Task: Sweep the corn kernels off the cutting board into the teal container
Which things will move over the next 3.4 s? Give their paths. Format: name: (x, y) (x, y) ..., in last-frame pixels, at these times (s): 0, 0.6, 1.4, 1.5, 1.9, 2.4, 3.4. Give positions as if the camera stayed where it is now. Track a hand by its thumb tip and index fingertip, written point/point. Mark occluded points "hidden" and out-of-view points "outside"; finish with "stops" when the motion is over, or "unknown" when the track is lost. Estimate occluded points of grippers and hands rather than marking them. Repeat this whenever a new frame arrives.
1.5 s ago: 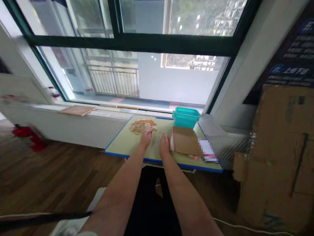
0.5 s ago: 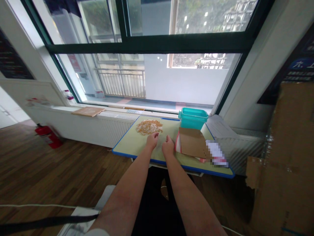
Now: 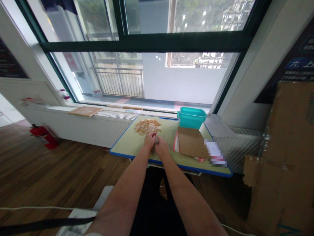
right hand: (159, 144)/(158, 136) (161, 143)/(166, 134) (165, 135)/(161, 130) (174, 127)/(170, 124) (196, 118)/(193, 114) (196, 118)/(193, 118) (196, 111)/(194, 110)

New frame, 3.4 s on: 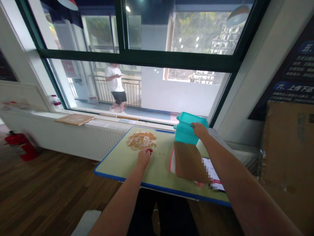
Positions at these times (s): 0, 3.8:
teal plastic container: (190, 125) (136, 223)
brown cardboard sheet: (190, 162) (154, 138)
left hand: (149, 151)/(153, 151) (115, 206)/(124, 204)
right hand: (194, 125)/(192, 124) (167, 138)/(166, 134)

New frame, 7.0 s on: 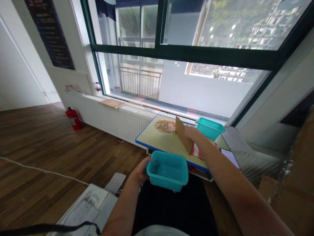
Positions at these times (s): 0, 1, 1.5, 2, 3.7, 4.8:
brown cardboard sheet: (183, 135) (181, 138) (164, 122) (159, 128) (159, 138) (163, 141)
right hand: (183, 132)/(184, 131) (182, 136)/(183, 133) (174, 123)/(171, 122) (168, 127)/(165, 125) (174, 133)/(168, 134) (177, 136)/(172, 135)

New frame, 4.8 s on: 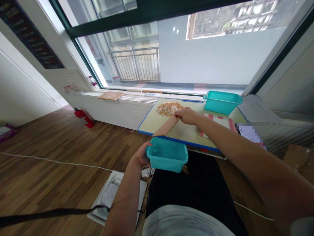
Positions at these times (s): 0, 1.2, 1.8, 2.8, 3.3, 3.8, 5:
brown cardboard sheet: (166, 127) (170, 128) (173, 124) (181, 106) (176, 112) (173, 115) (175, 123)
right hand: (182, 118)/(176, 119) (186, 118)/(181, 119) (189, 115)/(185, 115) (195, 108)/(192, 105) (190, 113)/(185, 108) (187, 117)/(182, 112) (194, 124)/(184, 119)

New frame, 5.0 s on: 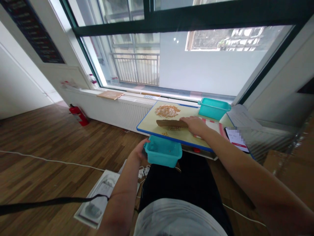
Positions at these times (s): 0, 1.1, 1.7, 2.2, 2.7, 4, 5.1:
teal plastic container: (163, 151) hidden (170, 154) stops
brown cardboard sheet: (172, 123) (177, 129) (180, 132) (177, 122) (184, 118) (180, 124) (175, 136)
right hand: (189, 125)/(180, 120) (195, 126)/(185, 124) (197, 126)/(188, 126) (198, 123)/(187, 119) (198, 124)/(194, 113) (186, 128)/(185, 127) (180, 135)/(179, 134)

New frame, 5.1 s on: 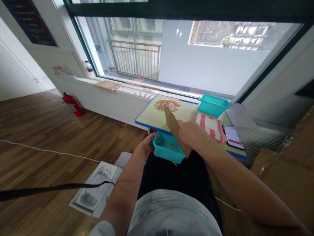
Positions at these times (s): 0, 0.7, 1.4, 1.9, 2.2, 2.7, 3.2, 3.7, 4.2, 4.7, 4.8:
brown cardboard sheet: (175, 130) (159, 108) (156, 112) (157, 120) (159, 124) (164, 131) (168, 133) (168, 125) (183, 113) (186, 123) (186, 119)
left hand: (158, 137)/(162, 139) (157, 137)/(162, 139) (156, 138)/(160, 140) (153, 137)/(157, 139) (152, 137)/(157, 139) (151, 138)/(157, 140) (152, 138)/(158, 140) (153, 138)/(158, 140) (155, 137)/(160, 140) (156, 139)/(157, 139) (159, 143)/(159, 140)
right hand: (180, 129)/(179, 128) (178, 112)/(170, 106) (167, 111)/(161, 107) (174, 118)/(167, 116) (176, 123)/(169, 122) (182, 131)/(175, 129) (188, 134)/(179, 131) (189, 129)/(180, 124) (195, 117)/(193, 110) (199, 118)/(195, 110) (199, 118)/(195, 110)

